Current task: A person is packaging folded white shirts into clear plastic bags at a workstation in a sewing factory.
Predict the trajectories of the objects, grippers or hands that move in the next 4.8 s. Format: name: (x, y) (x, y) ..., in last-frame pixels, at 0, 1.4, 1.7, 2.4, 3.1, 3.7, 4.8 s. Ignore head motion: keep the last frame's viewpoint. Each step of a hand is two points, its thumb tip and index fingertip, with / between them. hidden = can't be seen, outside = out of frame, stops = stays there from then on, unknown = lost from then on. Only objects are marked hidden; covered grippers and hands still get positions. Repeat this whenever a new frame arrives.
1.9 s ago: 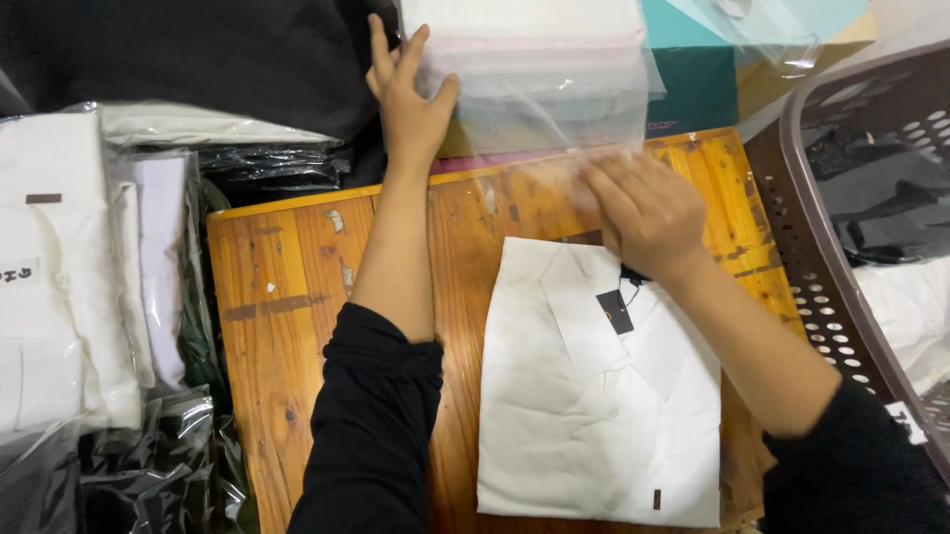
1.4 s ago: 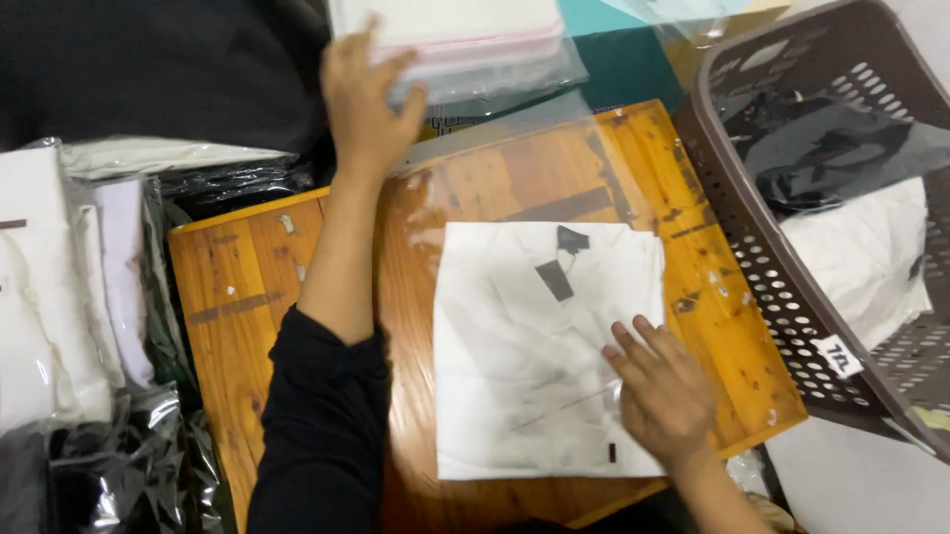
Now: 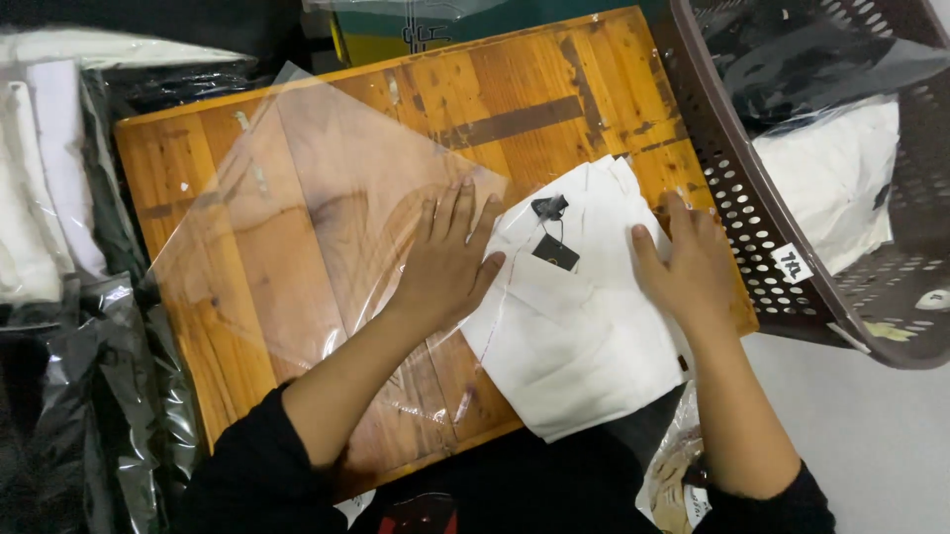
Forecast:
folded white shirt with black tag: (576, 297) (543, 308) (543, 308) (543, 308) (557, 291) (548, 316) (557, 311)
clear plastic bag: (338, 245) (348, 230) (439, 154) (399, 135) (371, 166) (395, 159) (453, 170)
left hand: (504, 258)/(494, 199) (460, 160)/(453, 83) (452, 179)/(438, 92) (512, 329)/(511, 309) (495, 235)/(481, 183) (497, 200)/(508, 170) (479, 302)/(453, 211)
right hand: (633, 233)/(664, 200) (494, 229)/(502, 191) (552, 88)/(540, 66) (413, 226)/(391, 223) (637, 240)/(664, 211) (580, 265)/(587, 242) (587, 197)/(615, 169)

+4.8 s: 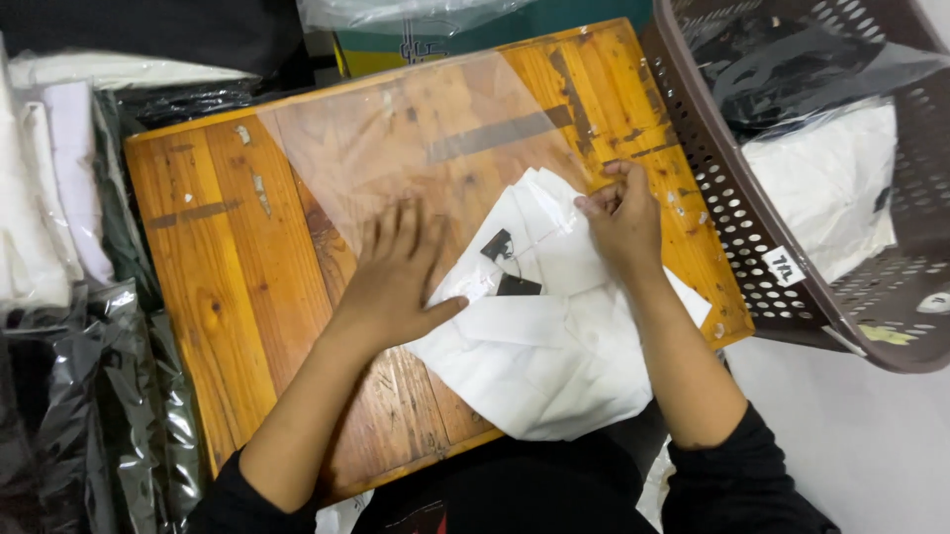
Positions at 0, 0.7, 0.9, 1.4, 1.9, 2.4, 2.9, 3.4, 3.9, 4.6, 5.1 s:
folded white shirt with black tag: (546, 314) (561, 281) (557, 273) (547, 277) (538, 278) (523, 261) (512, 255) (473, 213) (484, 222) (485, 270) (493, 309)
clear plastic bag: (445, 178) (451, 178) (445, 184) (442, 178) (441, 185) (433, 175) (430, 175) (426, 164) (430, 171) (465, 176) (484, 213)
left hand: (469, 306)/(444, 217) (425, 331)/(429, 252) (431, 331)/(428, 262) (426, 329)/(408, 292) (420, 298)/(424, 245) (428, 301)/(432, 242) (478, 323)/(487, 263) (466, 314)/(476, 257) (391, 258)/(370, 269) (381, 275)/(344, 236) (381, 329)/(357, 292)
right hand: (579, 203)/(606, 175) (486, 347)/(495, 320) (449, 357)/(461, 316) (440, 314)/(437, 310) (492, 321)/(501, 272) (471, 300)/(470, 247) (522, 340)/(517, 277) (479, 292)/(482, 232) (591, 161)/(588, 151) (609, 253)/(604, 231) (620, 331)/(609, 308)

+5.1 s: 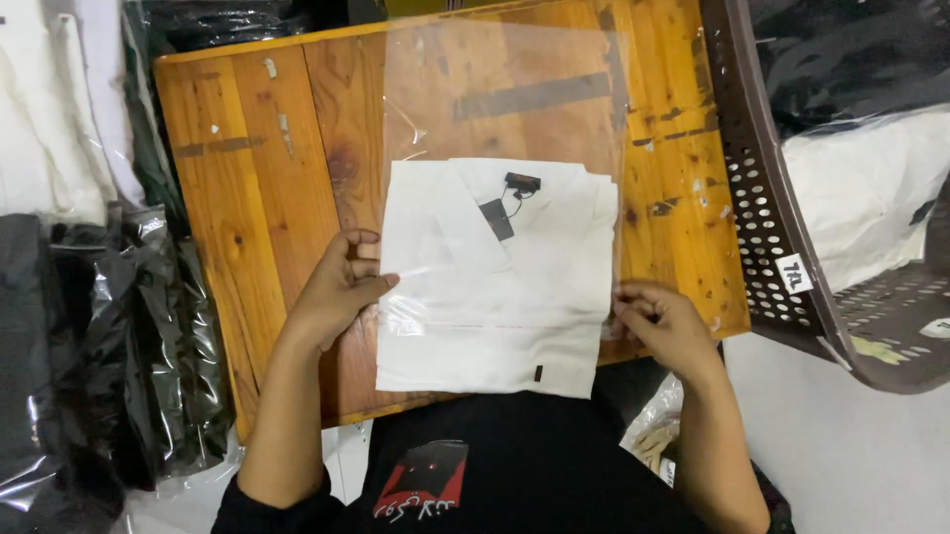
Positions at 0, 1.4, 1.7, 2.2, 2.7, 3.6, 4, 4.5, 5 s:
folded white shirt with black tag: (496, 277) (516, 191) (522, 115) (524, 190) (503, 206) (507, 191) (509, 192) (512, 193) (520, 197)
clear plastic bag: (500, 181) (520, 166) (522, 105) (524, 172) (512, 180) (510, 168) (516, 170) (518, 175) (524, 192)
left hand: (388, 282)/(369, 243) (410, 259)/(377, 205) (416, 192)/(377, 140) (475, 318)/(490, 296) (499, 297)/(512, 278) (504, 299)/(518, 282) (485, 283)/(494, 240) (453, 226)/(457, 184) (461, 220)/(459, 196)
right hand: (616, 314)/(609, 289) (639, 291)/(630, 266) (664, 203)/(655, 178) (631, 307)/(644, 280) (510, 324)/(504, 279) (516, 137)/(524, 114) (529, 147)/(509, 139) (506, 118)/(525, 112) (525, 154)/(529, 135)

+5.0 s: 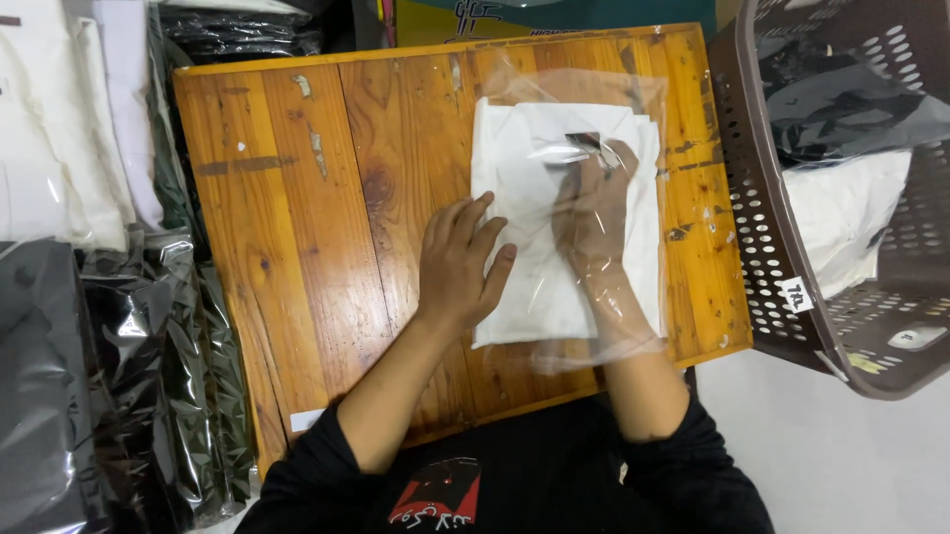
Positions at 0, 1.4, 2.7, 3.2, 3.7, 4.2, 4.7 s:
folded white shirt with black tag: (564, 223) (565, 234) (552, 241) (565, 286) (568, 152) (562, 210) (565, 220)
clear plastic bag: (567, 218) (568, 227) (556, 230) (568, 283) (568, 174) (559, 238) (562, 249)
left hand: (511, 245)/(504, 220) (482, 232)/(483, 197) (458, 302)/(440, 294) (467, 344)/(435, 296) (467, 302)/(429, 249) (535, 261)/(522, 197) (559, 216)/(547, 142)
right hand: (565, 181)/(565, 162) (577, 257)/(574, 230) (638, 322)/(650, 316) (655, 358)/(661, 315) (658, 306)/(674, 264) (590, 260)/(623, 210) (577, 197)/(611, 135)

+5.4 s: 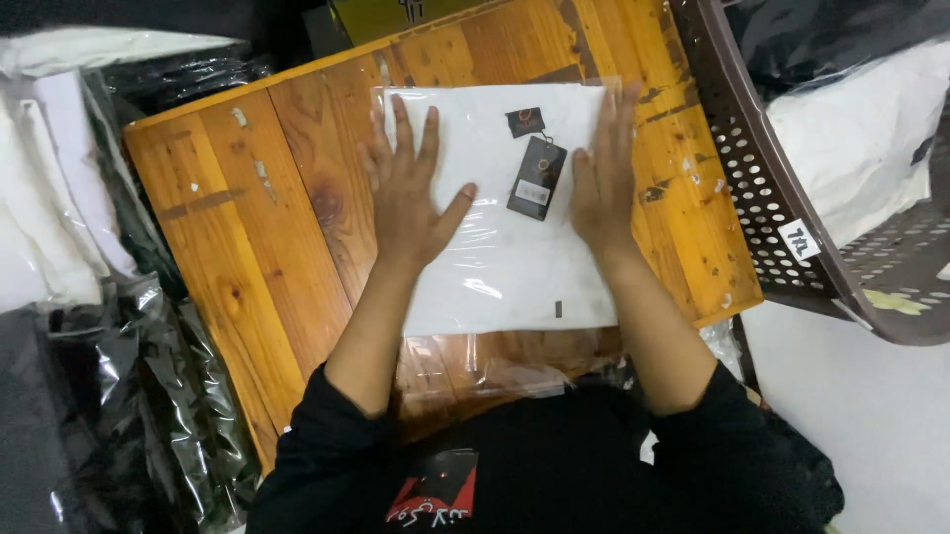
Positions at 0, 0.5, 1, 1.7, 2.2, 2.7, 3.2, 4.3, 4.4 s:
folded white shirt with black tag: (502, 208) (502, 212) (514, 218) (475, 152) (462, 140) (486, 154) (486, 195) stops
clear plastic bag: (502, 237) (502, 240) (515, 241) (480, 168) (470, 165) (506, 163) (512, 190) (518, 199) (517, 198)
left hand: (480, 181)/(440, 111) (398, 233)/(367, 202) (416, 236)/(392, 211) (692, 195)/(710, 80) (449, 202)/(415, 149) (537, 328)/(544, 315) (542, 326)/(556, 308) (537, 328)/(551, 315) (537, 327)/(551, 314)
right hand: (570, 149)/(582, 94) (567, 252)/(571, 215) (488, 290)/(501, 232) (706, 253)/(675, 196) (550, 211)/(544, 161) (585, 298)/(579, 286) (546, 350)/(544, 333) (553, 359)/(544, 335) (563, 361)/(551, 341)

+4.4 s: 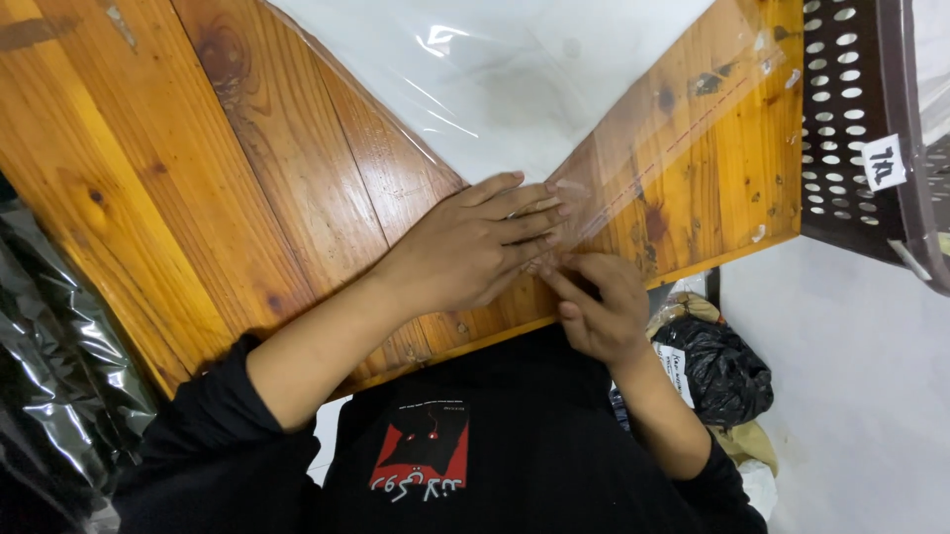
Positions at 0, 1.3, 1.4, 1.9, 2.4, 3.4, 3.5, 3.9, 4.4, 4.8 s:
folded white shirt with black tag: (497, 59) (497, 59) (497, 59) (497, 59) (497, 59) (497, 83) (498, 84) (498, 98) (502, 100) (508, 91)
clear plastic bag: (522, 77) (518, 72) (517, 69) (504, 65) (490, 122) (486, 114) (487, 116) (487, 130) (489, 122) (487, 105)
thin adhesive backing strip: (665, 157) (666, 158) (667, 155) (700, 210) hidden hidden hidden hidden hidden hidden
left hand: (534, 262)/(554, 247) (534, 262)/(552, 249) (534, 263)/(553, 249) (514, 319)/(513, 287) (392, 347)/(388, 334) (350, 270)/(318, 246) (348, 269)/(314, 244) (345, 283)/(349, 268) (356, 291)/(360, 274) (355, 280)/(365, 273)
right hand: (562, 305)/(547, 277) (561, 263)/(546, 268) (566, 266)/(558, 274) (816, 274)/(852, 268) outside (660, 204)/(672, 175) (657, 206)/(668, 175) (663, 225)/(645, 207) (650, 222)/(647, 211) (654, 198)/(652, 183)

